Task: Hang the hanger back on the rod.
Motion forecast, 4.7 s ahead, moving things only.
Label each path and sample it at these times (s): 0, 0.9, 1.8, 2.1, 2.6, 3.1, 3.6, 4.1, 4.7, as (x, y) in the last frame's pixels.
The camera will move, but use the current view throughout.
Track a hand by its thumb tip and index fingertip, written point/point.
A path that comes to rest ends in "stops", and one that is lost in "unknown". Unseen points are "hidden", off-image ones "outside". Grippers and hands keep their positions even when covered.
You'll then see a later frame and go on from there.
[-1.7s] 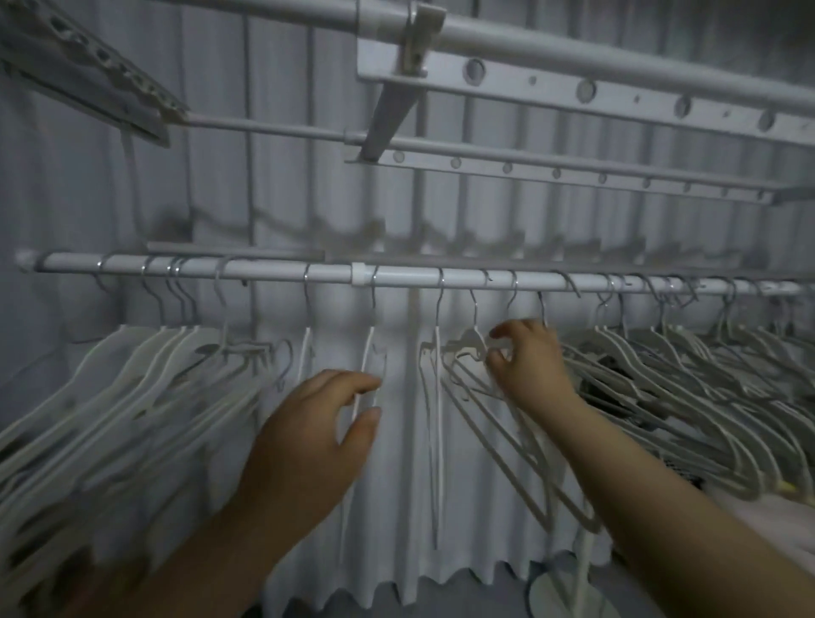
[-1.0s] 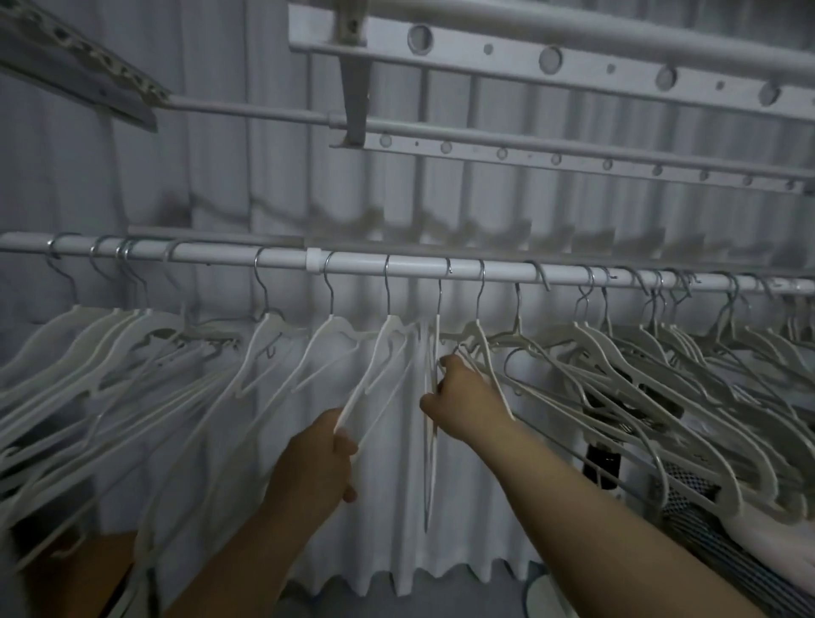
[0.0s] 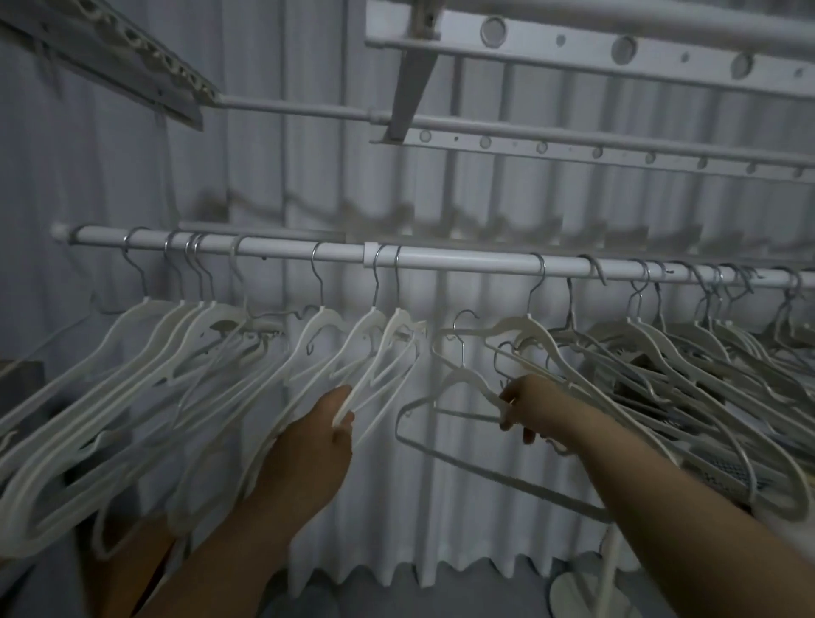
white plastic hanger: (490, 440) (494, 523) (387, 398) (394, 386) (385, 382) (397, 387) (378, 391) stops
white plastic hanger: (548, 389) (548, 389) (545, 398) (559, 401) (541, 404) (562, 404) (529, 412) (467, 390) (438, 396)
thin metal wire hanger: (599, 408) (599, 408) (599, 408) (599, 408) (599, 408) (599, 408) (608, 400) (590, 380) (567, 444)
left hand: (342, 414)/(351, 381) (435, 468)/(445, 477) (370, 388)/(376, 390) (388, 368)/(391, 368) (389, 361)/(391, 366) (465, 331)/(455, 305) (558, 404)/(530, 349) (471, 398)/(467, 369) (460, 391)/(448, 356)
right hand: (504, 421)/(498, 413) (604, 457)/(578, 456) (557, 390)/(556, 369) (575, 384)/(560, 366) (556, 381)/(544, 354) (649, 359)/(644, 348) (663, 406)/(639, 386) (633, 365)/(618, 365) (608, 420)/(601, 428)

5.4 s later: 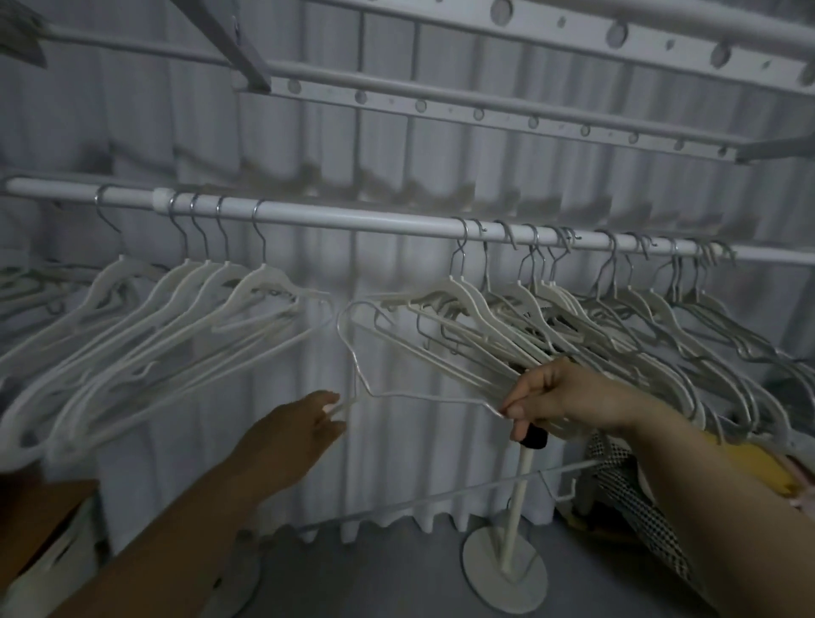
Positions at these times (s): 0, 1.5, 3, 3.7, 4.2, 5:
thin metal wire hanger: (414, 452) (280, 345) (270, 364) stops
white plastic hanger: (478, 344) (478, 344) (427, 369) (305, 363) (304, 350) (304, 350)
white plastic hanger: (497, 347) (487, 352) (492, 352) (424, 411) (459, 479) (407, 404)
left hand: (346, 419)/(351, 412) (287, 273)/(297, 290) (432, 330)/(422, 305) (322, 340)/(312, 307) (392, 366)/(384, 379) (360, 371)/(358, 401)
right hand: (506, 416)/(503, 419) (501, 363)/(497, 337) (533, 369)/(518, 367) (469, 379)/(462, 391) (546, 419)/(547, 425) (585, 328)/(581, 324)

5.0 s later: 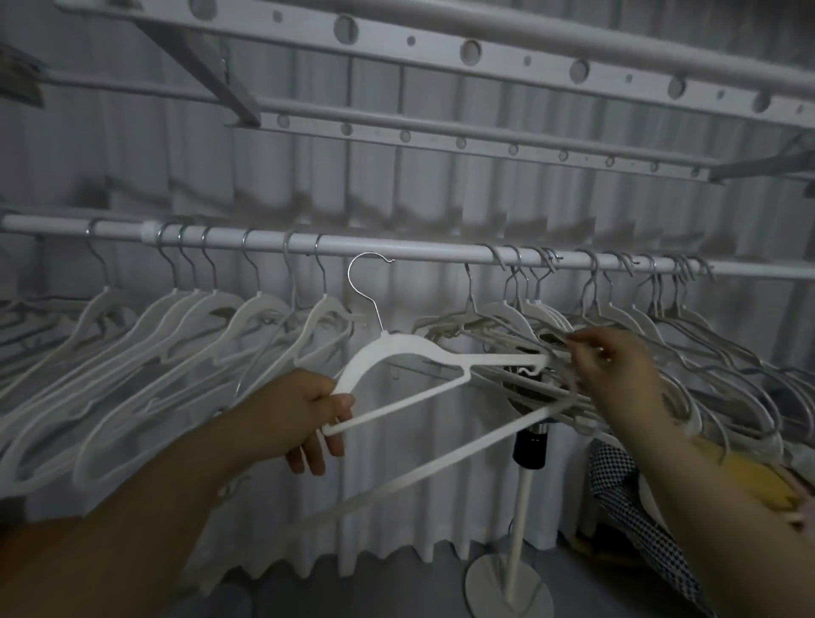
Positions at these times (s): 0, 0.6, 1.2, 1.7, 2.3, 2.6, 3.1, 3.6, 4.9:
white plastic hanger: (395, 427) (323, 368) (335, 368) (331, 377) stops
thin metal wire hanger: (490, 363) (490, 363) (494, 365) (479, 370) (567, 581) outside (343, 592) (412, 434) (391, 396)
left hand: (348, 395)/(345, 425) (310, 352)/(317, 359) (332, 328)/(325, 327) (360, 380)/(367, 363) (444, 505)/(434, 442) outside (345, 566)/(382, 604) (430, 371)/(460, 377) (408, 322)/(417, 325)
right hand: (569, 345)/(564, 341) (546, 362)/(545, 356) (554, 354)/(552, 358) (515, 341)/(510, 348) (751, 562)/(733, 553) outside (681, 478)/(662, 449) (609, 380)/(591, 359) (567, 386)/(557, 377)

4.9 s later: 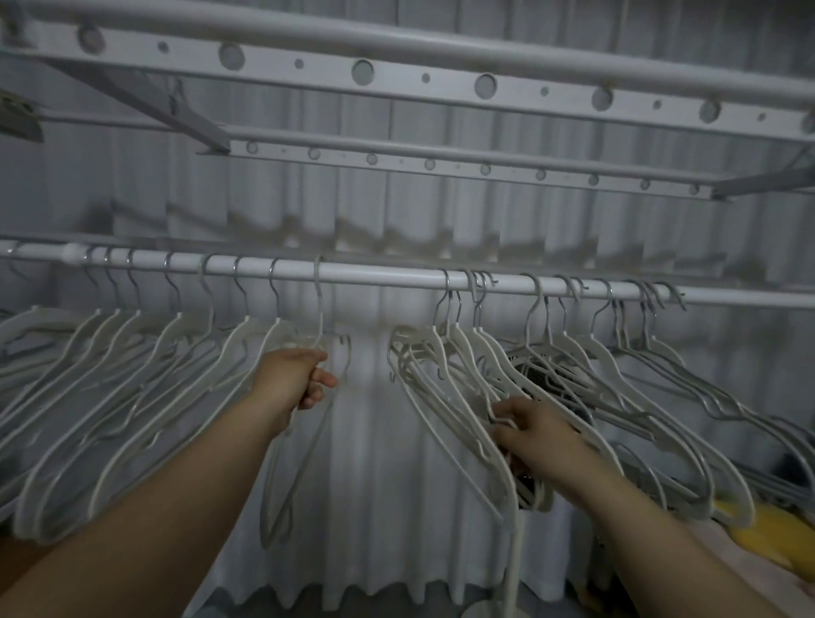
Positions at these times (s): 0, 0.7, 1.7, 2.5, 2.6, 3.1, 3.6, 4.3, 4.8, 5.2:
thin metal wire hanger: (306, 427) (288, 423) stops
white plastic hanger: (458, 420) (458, 420) (340, 409) (280, 398) (274, 404) (285, 421) stops
thin metal wire hanger: (478, 420) (453, 424) (447, 404) (396, 461) (390, 484) (459, 593) outside (364, 574) (320, 505) (336, 434)
white plastic hanger: (497, 408) (497, 408) (497, 408) (497, 408) (497, 408) (497, 408) (497, 408) (497, 408) (476, 408) (482, 410)
left hand: (318, 348)/(328, 352) (335, 353)/(332, 338) (351, 360)/(361, 340) (281, 378)/(291, 356) (282, 381)/(288, 355) (374, 507)/(381, 456) outside (355, 549)/(372, 570) (355, 438)/(370, 443) (359, 351)/(373, 349)
right hand: (490, 424)/(486, 413) (440, 425)/(454, 407) (470, 401)/(464, 395) (443, 437)/(441, 444) (455, 463)/(451, 469) (592, 570)/(583, 585) outside (514, 466)/(541, 413) (520, 450)/(528, 418) (521, 431)/(517, 405)

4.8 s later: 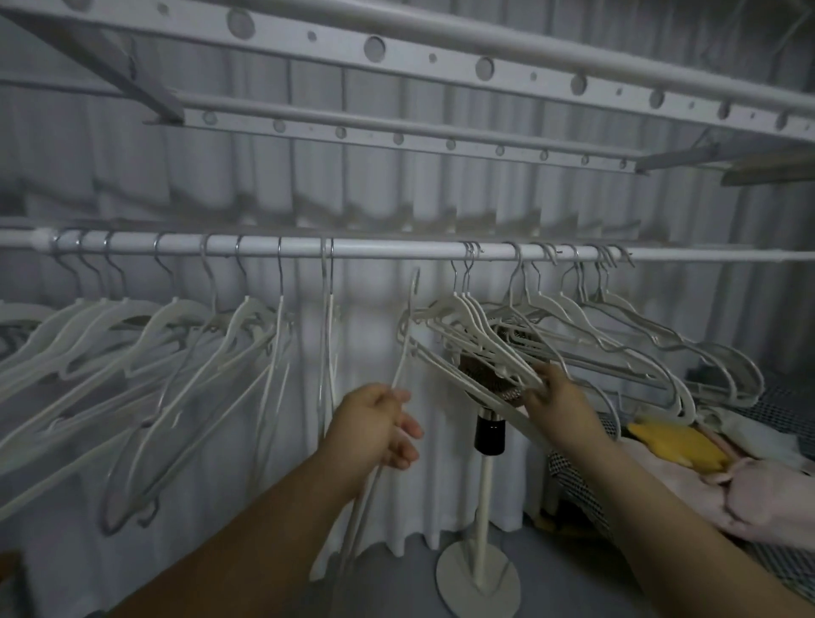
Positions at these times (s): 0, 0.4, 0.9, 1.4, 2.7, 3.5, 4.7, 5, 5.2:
thin metal wire hanger: (379, 452) (373, 396) (347, 391) (333, 393) stops
white plastic hanger: (474, 363) (481, 364) (471, 356) (449, 346) outside (389, 530) (365, 365) stops
white plastic hanger: (490, 361) (490, 361) (490, 361) (490, 361) (490, 361) (490, 361) (490, 361) (483, 372) (461, 366)
white plastic hanger: (502, 361) (502, 361) (502, 361) (502, 361) (502, 361) (502, 361) (506, 365) (524, 364) (521, 363)
left hand: (397, 394)/(412, 396) (382, 319)/(394, 316) (363, 327)/(371, 335) (351, 354)/(343, 337) (562, 604)/outside (365, 490)/(378, 510) (431, 338)/(416, 323) (504, 375)/(467, 332) (459, 372)/(448, 329)
right hand: (526, 390)/(527, 364) (527, 373)/(518, 354) (529, 355)/(531, 359) (504, 315)/(504, 320) outside (561, 405)/(570, 370) (503, 352)/(503, 350) (523, 352)/(522, 346) (526, 352)/(518, 352)

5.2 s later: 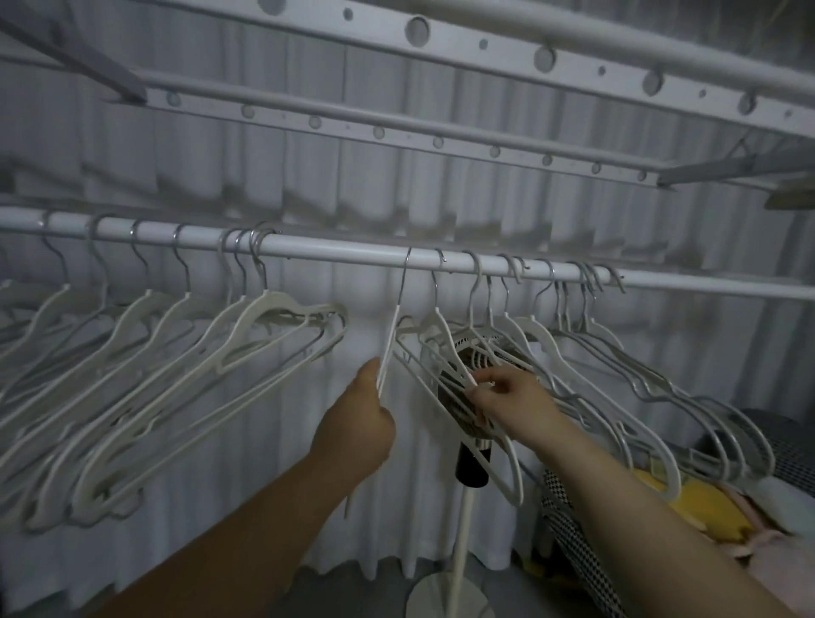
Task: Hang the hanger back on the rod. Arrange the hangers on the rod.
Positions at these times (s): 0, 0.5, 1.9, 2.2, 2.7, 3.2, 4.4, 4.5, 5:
white plastic hanger: (379, 395) (280, 392) (247, 385) stops
white plastic hanger: (461, 398) (402, 383) (368, 546) (363, 501) (288, 445) (296, 383) (275, 387) (276, 382) (286, 386)
thin metal wire hanger: (499, 395) (499, 395) (499, 395) (499, 395) (499, 395) (473, 402) (426, 408) (427, 405) (432, 422)
left hand: (373, 403)/(374, 349) (256, 404)/(274, 358) (307, 434)/(299, 384) (308, 472)/(293, 493) (278, 418)/(279, 435) (295, 333)/(304, 345) (268, 323)/(272, 322) (281, 314)/(285, 306) (474, 395)/(428, 343)
right hand: (464, 386)/(456, 385) (419, 369)/(411, 369) (460, 482)/(446, 486) (450, 461)/(444, 461) (510, 377)/(518, 352) (501, 408)/(492, 396) (441, 387)/(438, 359) (454, 369)/(452, 345) (585, 393)/(581, 366)

